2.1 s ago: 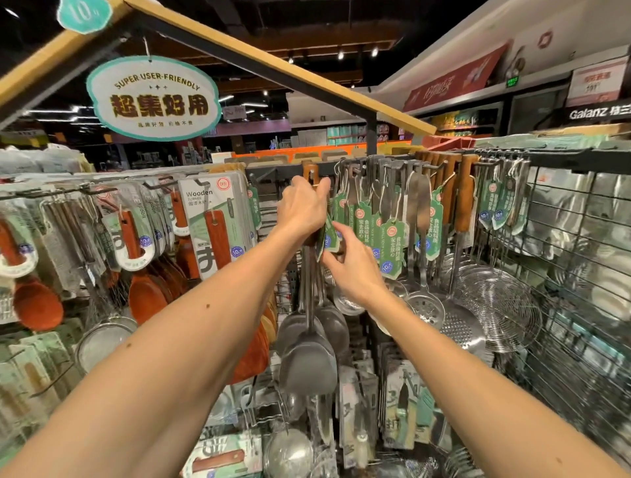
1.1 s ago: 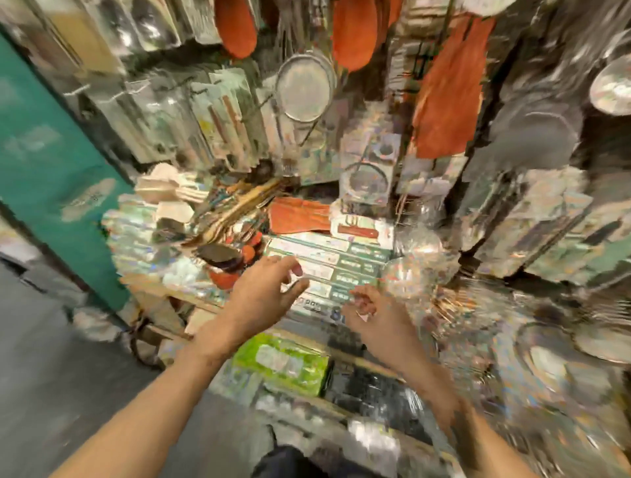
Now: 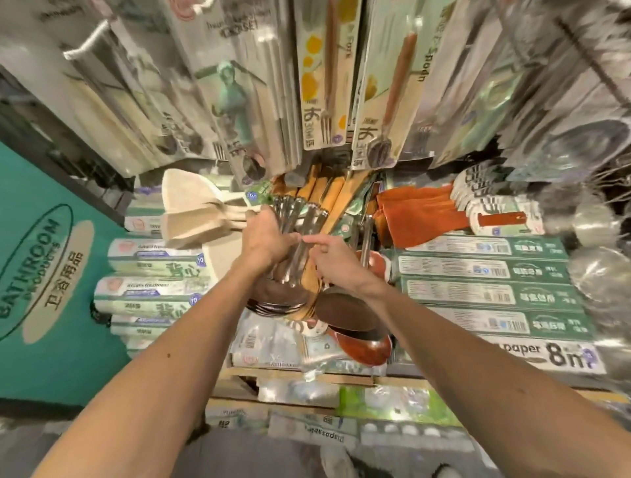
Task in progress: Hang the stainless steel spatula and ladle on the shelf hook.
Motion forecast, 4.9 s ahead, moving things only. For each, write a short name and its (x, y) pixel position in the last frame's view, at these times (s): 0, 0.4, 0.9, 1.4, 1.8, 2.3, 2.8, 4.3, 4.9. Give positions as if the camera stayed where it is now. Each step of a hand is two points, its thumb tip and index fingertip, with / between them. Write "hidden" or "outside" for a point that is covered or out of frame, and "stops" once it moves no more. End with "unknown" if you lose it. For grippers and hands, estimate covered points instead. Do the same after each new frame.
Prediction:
steel ladle with light wooden handle: (276, 241) (274, 249) (255, 254) (230, 315) (261, 399) outside hidden hidden hidden
steel ladle with light wooden handle: (286, 241) (284, 249) (265, 254) (246, 317) (286, 407) outside hidden hidden hidden
steel ladle with wooden handle and tag: (281, 241) (278, 249) (260, 254) (237, 318) (274, 410) outside hidden hidden hidden
left hand: (300, 236)/(272, 218) (292, 242)/(270, 212) (274, 251)/(259, 222) (249, 334)/(231, 290) (288, 438)/(267, 379) outside unknown
right hand: (313, 246)/(303, 238) (296, 249)/(304, 233) (291, 269)/(296, 237) (257, 243)/(263, 252) (275, 318)/(277, 306) outside/(541, 448) unknown

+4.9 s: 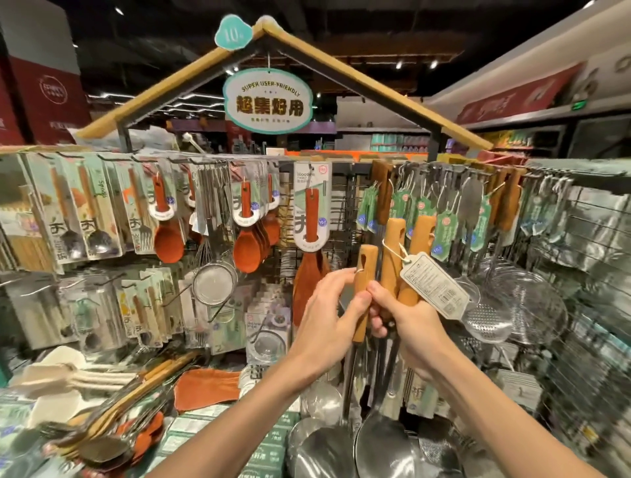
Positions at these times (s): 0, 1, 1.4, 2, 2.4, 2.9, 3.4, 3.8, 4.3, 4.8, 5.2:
steel ladle with light wooden handle: (352, 370) (342, 269) (342, 269) (351, 239) (346, 234) (346, 234) (346, 234) (346, 234) (346, 234) hidden hidden
steel ladle with light wooden handle: (396, 345) (410, 272) (404, 272) (403, 282) (383, 321) (366, 340) (389, 315) (371, 265) (366, 261) (348, 250) (350, 242)
steel ladle with wooden handle and tag: (383, 345) (401, 276) (395, 277) (395, 288) (372, 326) (351, 350) (288, 336) (290, 305) (285, 306) (285, 304) (271, 315)
left hand: (366, 291)/(370, 282) (359, 172)/(354, 170) (356, 181)/(347, 178) (358, 195)/(344, 184) (386, 239)/(378, 250) (360, 265)/(355, 270) (334, 252)/(330, 260) (327, 203)/(321, 239) (314, 208)/(314, 241) (308, 207)/(309, 241) (294, 209)/(291, 244)
right hand: (365, 284)/(364, 304) (389, 214)/(382, 239) (382, 218)/(376, 233) (380, 234)/(375, 248) (360, 289)/(354, 291) (354, 314)/(352, 305) (379, 254)/(377, 263) (364, 198)/(358, 215) (354, 201)/(352, 210) (345, 201)/(347, 204) (345, 203)/(352, 206)

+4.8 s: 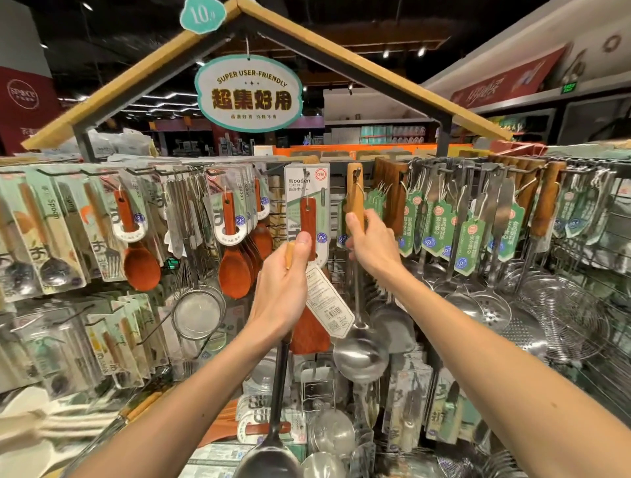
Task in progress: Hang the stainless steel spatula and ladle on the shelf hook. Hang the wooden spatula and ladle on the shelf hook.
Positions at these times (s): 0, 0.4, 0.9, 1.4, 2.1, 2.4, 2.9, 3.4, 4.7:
steel ladle with wooden handle and tag: (283, 360) (266, 376) (257, 392) (370, 382) (370, 340) (365, 313) (357, 301) (351, 262) (326, 307)
left hand: (306, 229)/(309, 268) (288, 233)/(287, 274) (300, 291)/(301, 289) (342, 284)/(344, 263) (380, 214)/(379, 234) (371, 185)/(367, 196) (362, 176)/(358, 183) (351, 188)/(357, 190) outside
right hand: (349, 212)/(351, 214) (349, 213)/(356, 215) (327, 304)/(332, 301) (344, 311)/(339, 321) (356, 268)/(383, 256) (356, 236)/(359, 228) (352, 218)/(352, 218) (351, 215)/(356, 209) outside

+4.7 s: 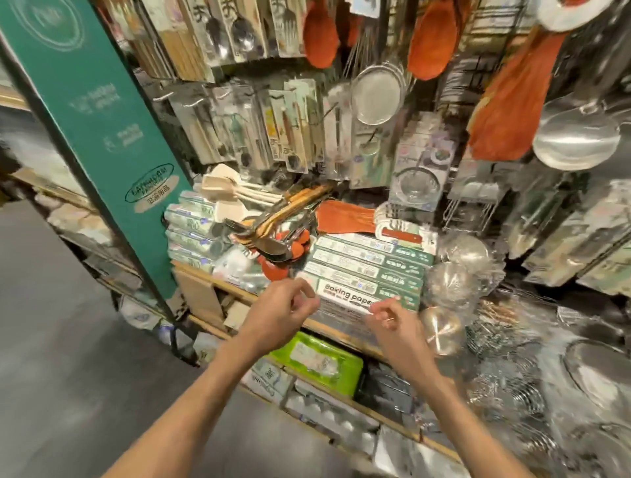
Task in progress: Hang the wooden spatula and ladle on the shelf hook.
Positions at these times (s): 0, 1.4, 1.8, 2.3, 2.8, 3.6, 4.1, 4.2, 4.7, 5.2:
steel spatula with dark wooden handle: (286, 239) (286, 239) (286, 239) (287, 237) (289, 235) (265, 224) (181, 274) (166, 298) (173, 432) outside
steel ladle with wooden handle and green tag: (274, 214) (257, 202) (251, 201) (262, 204) (291, 221) (287, 233) (226, 282) (214, 301) (223, 407) outside
steel ladle with light wooden handle: (268, 212) (254, 200) (248, 198) (258, 201) (284, 219) (281, 229) (218, 277) (207, 296) (211, 404) outside
left hand: (321, 298)/(315, 300) (263, 217)/(258, 217) (258, 218)/(253, 215) (268, 220)/(261, 227) (290, 230)/(280, 233) (262, 231)/(254, 235) (181, 288)/(169, 288) (163, 318)/(164, 307) (171, 424)/(179, 422) (393, 351)/(423, 385)
right hand: (366, 316)/(366, 315) (271, 219)/(271, 211) (263, 197)/(268, 207) (276, 205)/(272, 209) (298, 223)/(296, 227) (293, 228)/(289, 234) (235, 248)/(222, 260) (223, 259)/(212, 283) (215, 337)/(211, 378) (442, 391)/(440, 452)

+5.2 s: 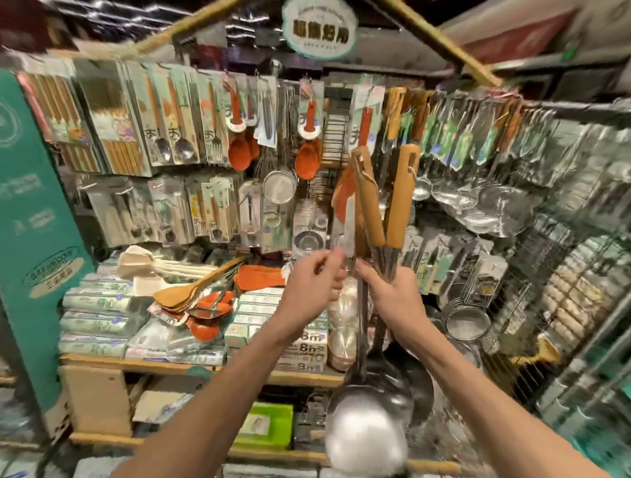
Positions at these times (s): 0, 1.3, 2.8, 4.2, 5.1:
steel spatula with dark wooden handle: (362, 315) (357, 220) (412, 166) (423, 141) (423, 141)
steel ladle with wooden handle and green tag: (388, 286) (440, 202) (461, 165) (423, 190) (430, 179)
steel ladle with light wooden handle: (380, 286) (443, 201) (454, 167) (416, 186) (369, 192)
left hand: (339, 246)/(350, 264) (367, 160)/(375, 174) (428, 106)/(424, 117) (423, 142)/(421, 153) (390, 149)/(389, 155)
right hand: (357, 259)/(362, 285) (433, 184)/(430, 204) (451, 146)/(449, 162) (417, 163)/(405, 182) (424, 146)/(418, 157)

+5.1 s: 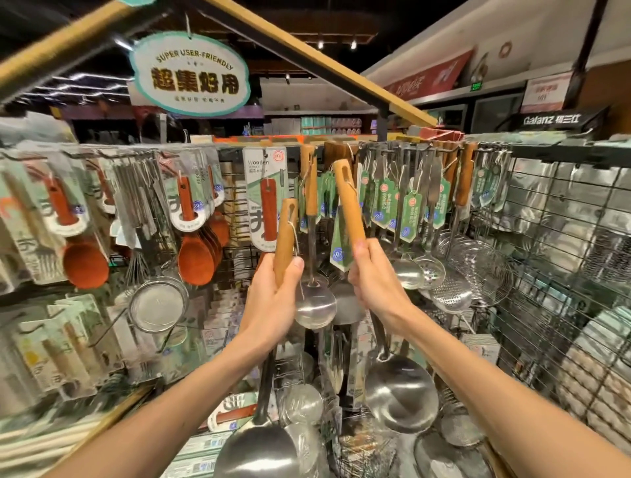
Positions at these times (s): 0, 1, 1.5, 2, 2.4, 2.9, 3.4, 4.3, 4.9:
steel ladle with wooden handle and green tag: (373, 296) (319, 244) (311, 241) (317, 237) (317, 237) (317, 237) (317, 237) hidden hidden
steel ladle with light wooden handle: (273, 340) (258, 330) (250, 337) (290, 328) (326, 300) (335, 276) (329, 272) (312, 238) (323, 240)
left hand: (298, 255)/(300, 264) (275, 237)/(278, 255) (258, 237)/(255, 246) (299, 251)/(303, 271) (321, 197)/(323, 210) (327, 164)/(329, 184) (326, 158)/(326, 181) (317, 177)/(308, 187) (302, 289)/(279, 304)
right hand: (355, 239)/(349, 256) (313, 209)/(310, 222) (310, 218)/(320, 221) (290, 298)/(289, 274) (316, 262)/(315, 243) (322, 210)/(327, 205) (321, 206)/(321, 207) (309, 211)/(313, 205) (317, 353)/(328, 355)

